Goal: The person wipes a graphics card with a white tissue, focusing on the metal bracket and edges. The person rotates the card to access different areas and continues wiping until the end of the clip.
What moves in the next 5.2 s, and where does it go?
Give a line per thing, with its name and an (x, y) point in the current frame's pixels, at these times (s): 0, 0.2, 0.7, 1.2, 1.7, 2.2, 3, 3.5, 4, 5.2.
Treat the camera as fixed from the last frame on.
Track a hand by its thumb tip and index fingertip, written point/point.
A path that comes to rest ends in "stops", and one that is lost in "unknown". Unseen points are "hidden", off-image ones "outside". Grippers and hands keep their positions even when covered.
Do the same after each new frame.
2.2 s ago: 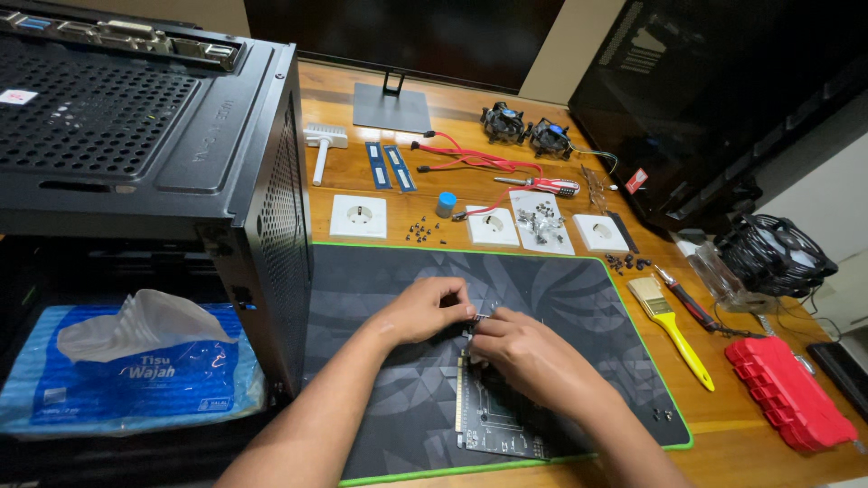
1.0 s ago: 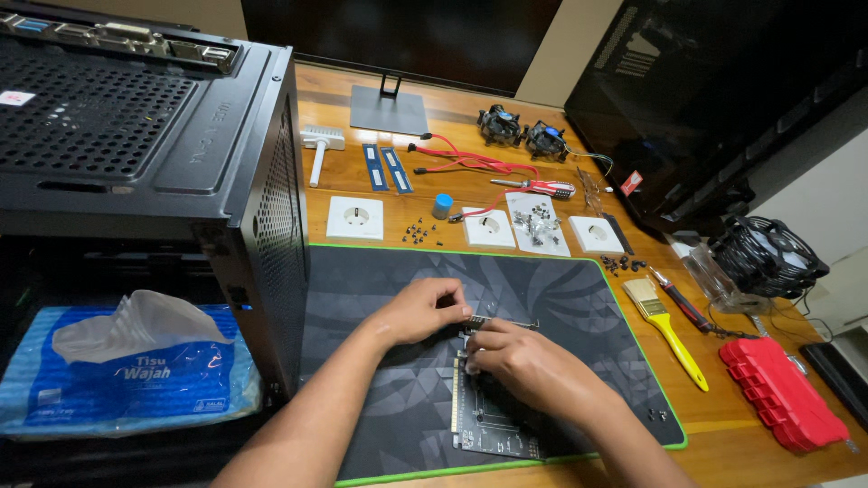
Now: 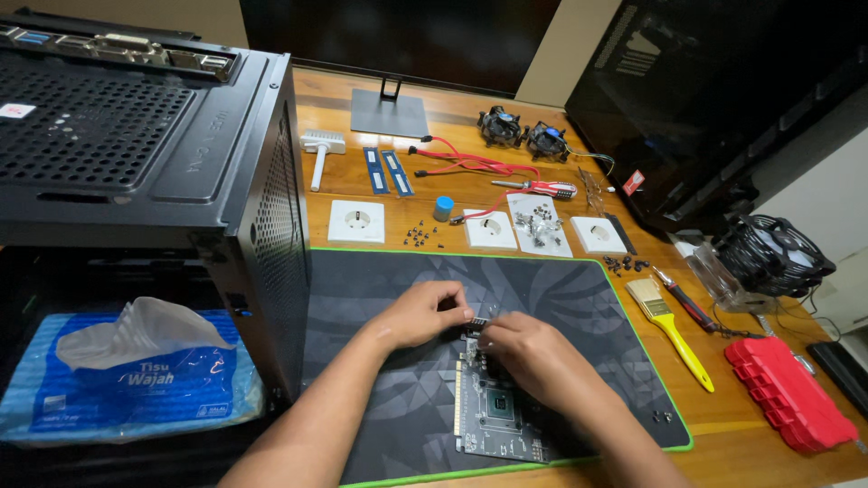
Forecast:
crumpled white tissue: (481, 351) (491, 351) (521, 356) (505, 350) (487, 341) (482, 352) (471, 359) (483, 356) (495, 352) (473, 366)
right hand: (497, 348)/(493, 353) (515, 356)/(501, 357) (527, 363)/(521, 360) (502, 353)/(502, 349) (490, 342)/(490, 343) (496, 347)/(483, 356) (496, 370)/(494, 377) (494, 376)/(494, 381) (514, 358)/(503, 356) (500, 373)/(492, 382)

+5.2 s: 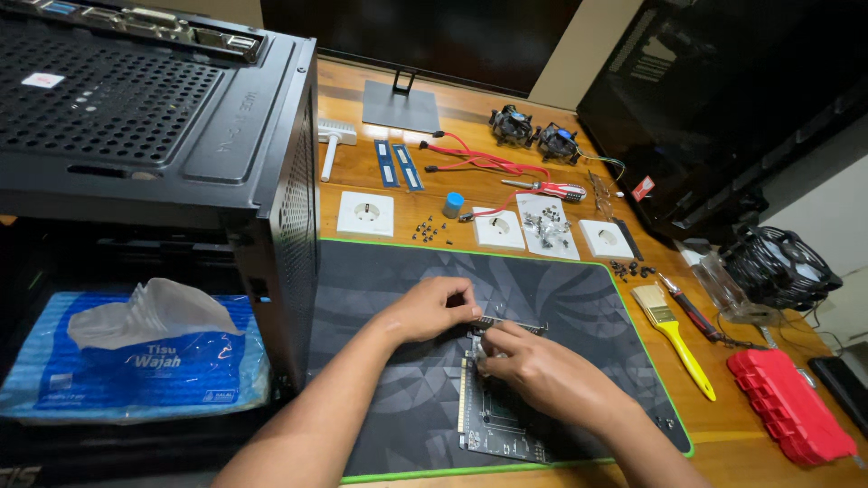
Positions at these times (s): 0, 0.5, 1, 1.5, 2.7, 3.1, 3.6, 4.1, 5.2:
crumpled white tissue: (481, 365) (484, 354) (485, 341) (486, 343) hidden (484, 341) (500, 347) hidden (527, 367)
right hand: (509, 373)/(500, 382) (503, 359)/(486, 356) (497, 359)/(499, 358) (503, 359)/(495, 355) (506, 372)/(487, 368) (501, 358)/(501, 360) (501, 350)/(512, 353) (489, 375)/(499, 379) (530, 369)/(540, 372)

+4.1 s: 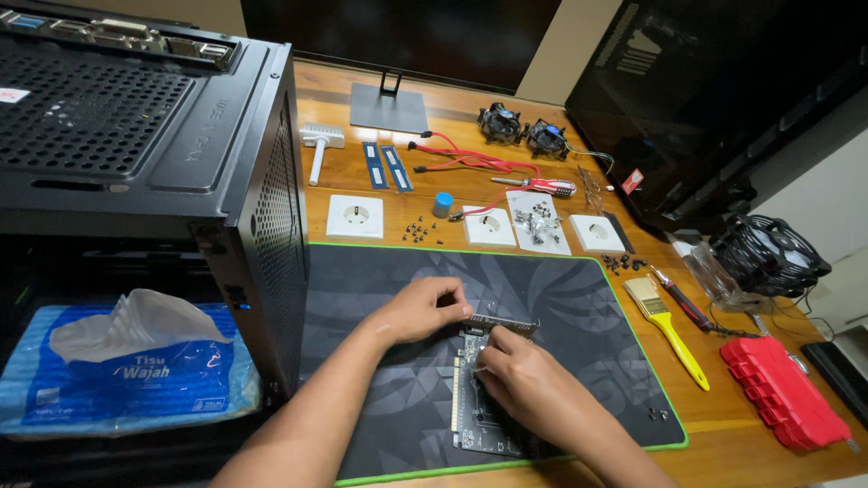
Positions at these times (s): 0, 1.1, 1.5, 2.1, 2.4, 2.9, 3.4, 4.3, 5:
crumpled white tissue: hidden (519, 363) (539, 366) (542, 368) (547, 354) (525, 352) (528, 353) (531, 354) (524, 344)
right hand: (480, 373)/(490, 376) (522, 365)/(532, 368) (534, 373)/(539, 371) (542, 371)/(546, 372) (547, 350)/(555, 355) (522, 349)/(525, 353) (530, 356)/(528, 348) (530, 358)/(531, 347) (527, 344)/(524, 338)

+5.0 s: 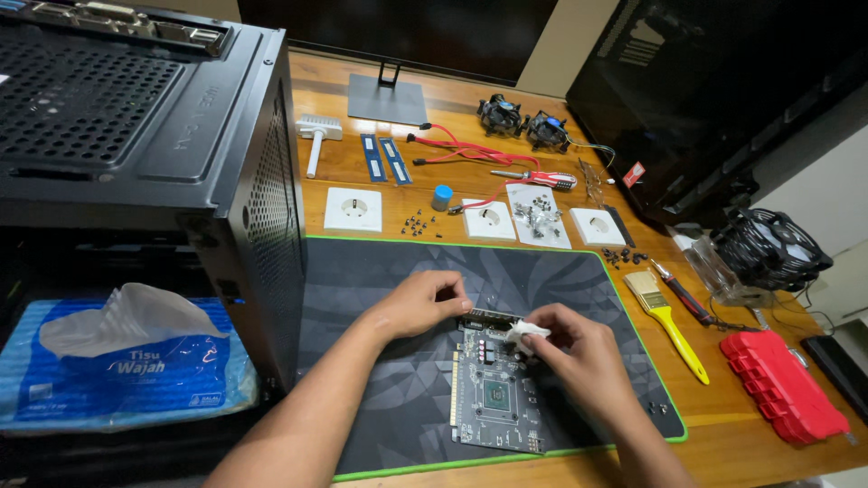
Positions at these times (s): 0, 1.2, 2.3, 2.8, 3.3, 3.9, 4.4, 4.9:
crumpled white tissue: (523, 336) (521, 332) (522, 342) (531, 357) (533, 352) (549, 330) (509, 329) (507, 330)
right hand: (527, 337)/(524, 331) (537, 340)/(538, 334) (526, 349)/(537, 354) (541, 368)/(545, 361) (548, 365)/(547, 353) (556, 333)/(563, 334) (521, 339)/(515, 325) (517, 341)/(522, 337)

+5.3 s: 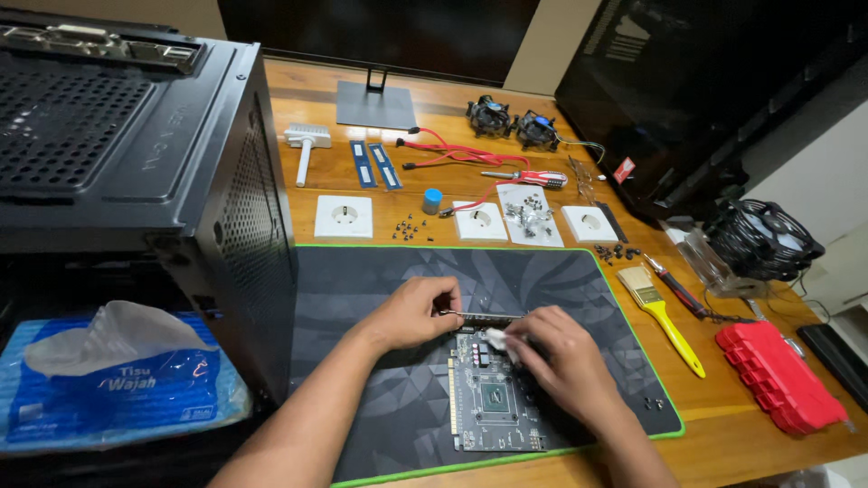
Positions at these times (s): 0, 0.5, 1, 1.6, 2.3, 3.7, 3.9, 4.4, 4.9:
bare graphics card: (491, 382) (491, 383) (491, 384) (490, 384) (490, 385) (517, 385) stops
crumpled white tissue: (498, 339) (526, 336) (530, 335) (515, 333) (502, 342) (495, 390) (497, 401) (485, 384) (489, 394)
left hand: (459, 320)/(453, 314) (458, 321)/(452, 315) (458, 321)/(452, 316) (456, 320)/(451, 315) (458, 321)/(455, 312) (498, 389)/(502, 390) (499, 402)/(500, 406) (488, 390)/(496, 390) (498, 402)/(499, 403)
right hand: (509, 343)/(510, 339) (530, 337)/(527, 330) (530, 341)/(536, 340) (528, 340)/(525, 332) (507, 347)/(504, 344) (583, 396)/(576, 397) stops

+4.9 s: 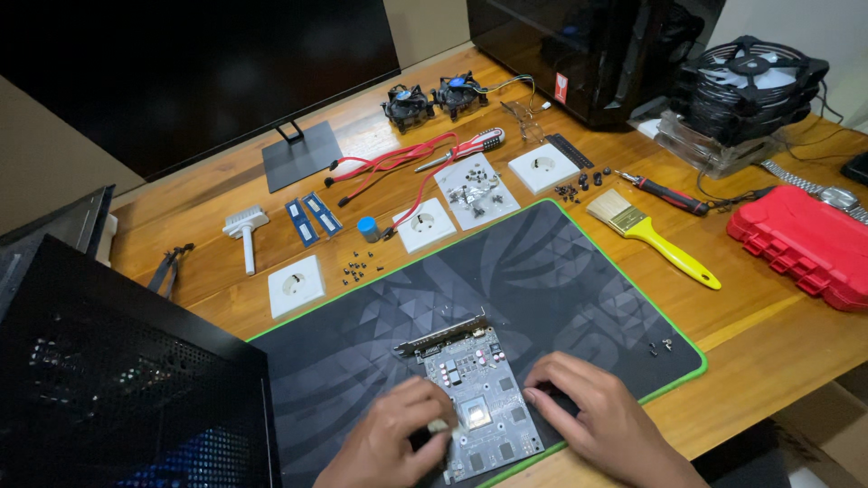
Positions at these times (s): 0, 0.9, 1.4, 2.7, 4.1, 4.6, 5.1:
bare graphics card: (472, 399) (469, 397) (454, 399) (454, 399) (465, 399) (450, 365) (450, 366)
crumpled white tissue: (439, 426) (479, 440) (491, 442) (469, 451) (422, 422) (399, 406) (416, 440)
left hand: (451, 431)/(453, 430) (477, 438)/(484, 439) (468, 445)/(464, 444) (456, 471)/(469, 436) (421, 420)/(421, 408) (407, 398)/(425, 365) (425, 439)/(429, 437)
right hand: (528, 390)/(531, 394) (526, 399)/(528, 396) (498, 442)/(483, 434) (481, 448)/(490, 443) (503, 458)/(500, 417) (493, 415)/(502, 390) (492, 427)/(498, 400)

